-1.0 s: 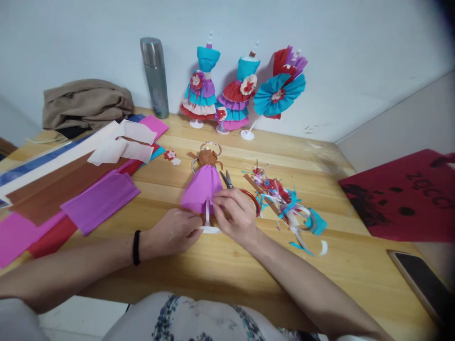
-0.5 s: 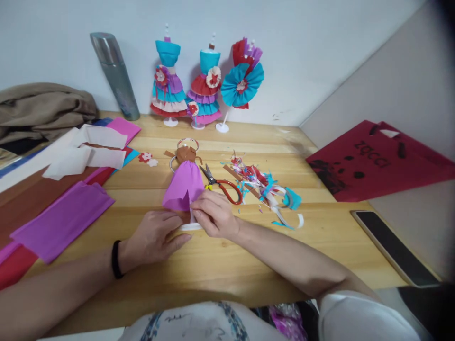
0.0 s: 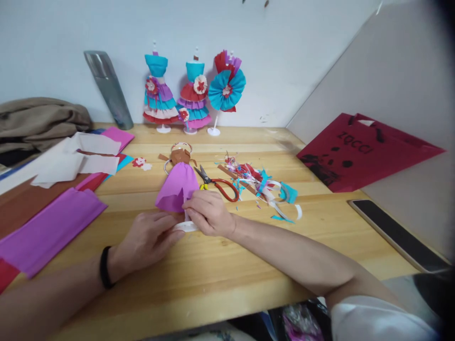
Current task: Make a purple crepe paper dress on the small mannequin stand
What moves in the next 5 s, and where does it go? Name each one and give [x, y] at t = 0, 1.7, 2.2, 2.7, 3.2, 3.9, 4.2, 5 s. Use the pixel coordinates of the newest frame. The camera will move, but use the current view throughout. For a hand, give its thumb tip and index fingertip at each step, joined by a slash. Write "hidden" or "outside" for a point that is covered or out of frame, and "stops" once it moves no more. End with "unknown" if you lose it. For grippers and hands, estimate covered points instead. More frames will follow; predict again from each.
thin white tape roll: [171, 166] hidden [177, 160] [194, 143] [209, 123] [200, 130] [197, 131] [179, 134]
narrow brown crepe paper strip: [164, 157] hidden hidden [184, 151] [198, 153] [194, 166] [193, 165] [176, 164]
left hand: [182, 226]/[170, 239] [189, 144]/[159, 164] [157, 127]/[156, 141] unknown

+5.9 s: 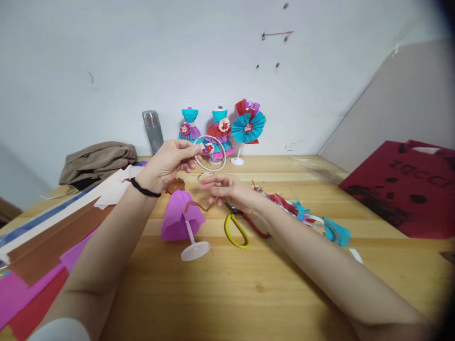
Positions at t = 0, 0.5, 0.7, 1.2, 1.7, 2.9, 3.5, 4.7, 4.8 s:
thin white tape roll: [210, 153] [211, 157] [215, 161] [216, 166] [220, 161] [213, 165] [215, 161] stops
narrow brown crepe paper strip: [199, 206] [201, 199] [209, 202] stops
left hand: [206, 149]/[201, 157] [210, 151]/[202, 159] [211, 160]/[205, 166] [218, 165]/[217, 168] [205, 163]/[207, 164] [202, 160]/[202, 165] [201, 159]/[202, 162] unknown
right hand: [208, 195]/[202, 184] [205, 203]/[204, 191] [218, 180]/[219, 175] [226, 162]/[225, 174] [236, 162]/[229, 172] [225, 168]/[217, 168] [226, 180]/[215, 167] [219, 171]/[221, 179] [220, 170]/[223, 179]

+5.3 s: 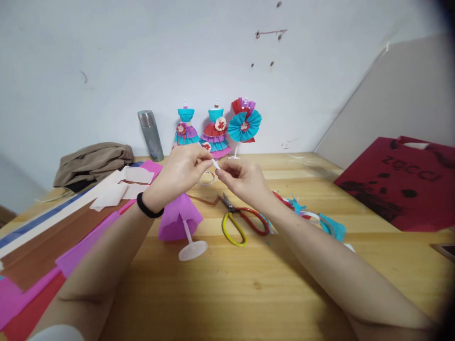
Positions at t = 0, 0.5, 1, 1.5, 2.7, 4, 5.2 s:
thin white tape roll: [215, 164] [212, 162] [210, 179] [211, 167] [216, 170] [218, 169] [214, 165]
left hand: [210, 159]/[213, 166] [206, 159]/[203, 165] [205, 160]/[200, 166] [206, 159]/[202, 163] [221, 167]/[219, 176] [218, 170]/[215, 178] [215, 166]/[211, 169]
right hand: [216, 170]/[218, 179] [216, 174]/[212, 174] [219, 173]/[214, 173] [220, 173]/[216, 171] [222, 168]/[223, 176] [221, 170]/[220, 170] [226, 171]/[227, 170]

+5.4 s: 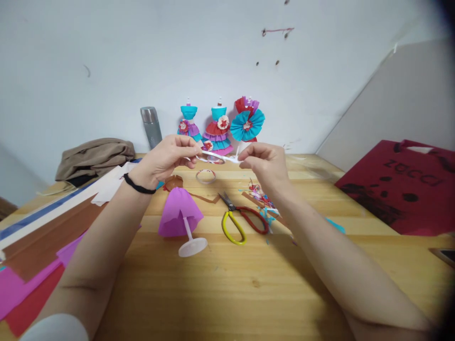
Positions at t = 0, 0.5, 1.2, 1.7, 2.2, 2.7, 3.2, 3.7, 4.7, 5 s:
thin white tape roll: [212, 156] [203, 141] [198, 138] [215, 152] [223, 172] [217, 174] [221, 162] [219, 168] [226, 157] [227, 156]
left hand: [203, 152]/[200, 155] [181, 135]/[183, 132] [177, 139]/[178, 134] [196, 148]/[200, 144] [196, 146]/[197, 148] [200, 146]/[197, 149] [196, 145]/[195, 147] [203, 144]/[199, 149] [200, 144]/[194, 149] [201, 145]/[195, 150]
right hand: [241, 162]/[241, 163] [247, 171]/[244, 174] [248, 176]/[241, 178] [231, 167]/[222, 158] [233, 161]/[232, 172] [230, 168]/[230, 179] [237, 161]/[232, 166] [231, 169]/[229, 174] [240, 159]/[238, 163] [244, 158]/[239, 159]

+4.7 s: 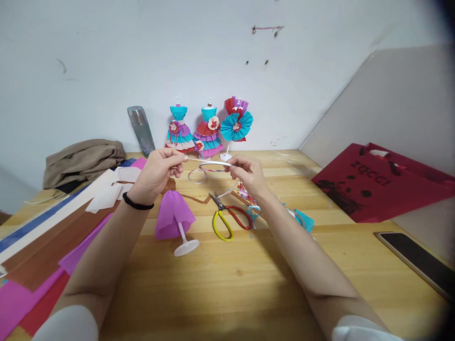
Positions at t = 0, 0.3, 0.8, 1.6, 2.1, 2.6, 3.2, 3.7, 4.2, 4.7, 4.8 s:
thin white tape roll: [215, 166] [216, 165] [217, 165] [209, 165] [212, 167] [212, 174] [192, 155] [195, 155] [198, 157] [209, 166] [212, 167]
red and yellow handled scissors: [227, 214] [227, 214] [227, 214] [227, 214] [227, 214] [227, 214] [227, 214] [223, 213] [235, 194] [240, 192] [241, 193]
left hand: [190, 159]/[185, 162] [191, 159]/[186, 163] [197, 161]/[191, 165] [196, 162]/[189, 167] [197, 165]/[194, 169] [200, 171]/[198, 177] [181, 154]/[180, 158] [181, 154]/[182, 158] [185, 156]/[185, 158] [197, 163]/[196, 167] [200, 165]/[198, 168]
right hand: [229, 169]/[226, 171] [232, 167]/[227, 167] [238, 163]/[233, 163] [230, 166]/[226, 160] [230, 167]/[231, 163] [222, 173]/[225, 172] [223, 201]/[227, 199] [227, 223]/[224, 211] [229, 197]/[232, 194] [239, 174]/[226, 194] [239, 173]/[226, 193]

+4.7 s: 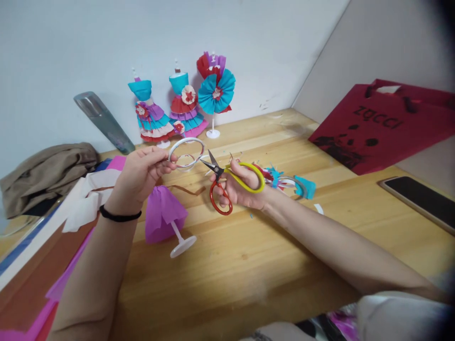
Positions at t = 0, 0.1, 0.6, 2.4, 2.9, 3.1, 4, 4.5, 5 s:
thin white tape roll: [186, 153] [190, 155] [193, 156] [202, 175] [194, 172] [195, 168] [189, 162] [194, 163] [195, 162]
red and yellow handled scissors: [227, 178] [229, 179] [230, 181] [232, 201] [232, 201] [232, 201] [228, 201] [241, 192] [232, 200]
left hand: [171, 153]/[170, 158] [174, 155]/[173, 160] [179, 157]/[178, 162] [192, 173]/[189, 178] [186, 165]/[184, 172] [185, 161]/[182, 168] [175, 155]/[169, 162] [181, 159]/[179, 163] [185, 161]/[180, 165]
right hand: [225, 154]/[214, 181] [224, 154]/[215, 180] [219, 164]/[216, 180] [206, 161]/[206, 174] [205, 160]/[204, 171] [204, 159]/[204, 169] [232, 201]/[222, 182] [240, 190]/[230, 181] [257, 190]/[219, 195]

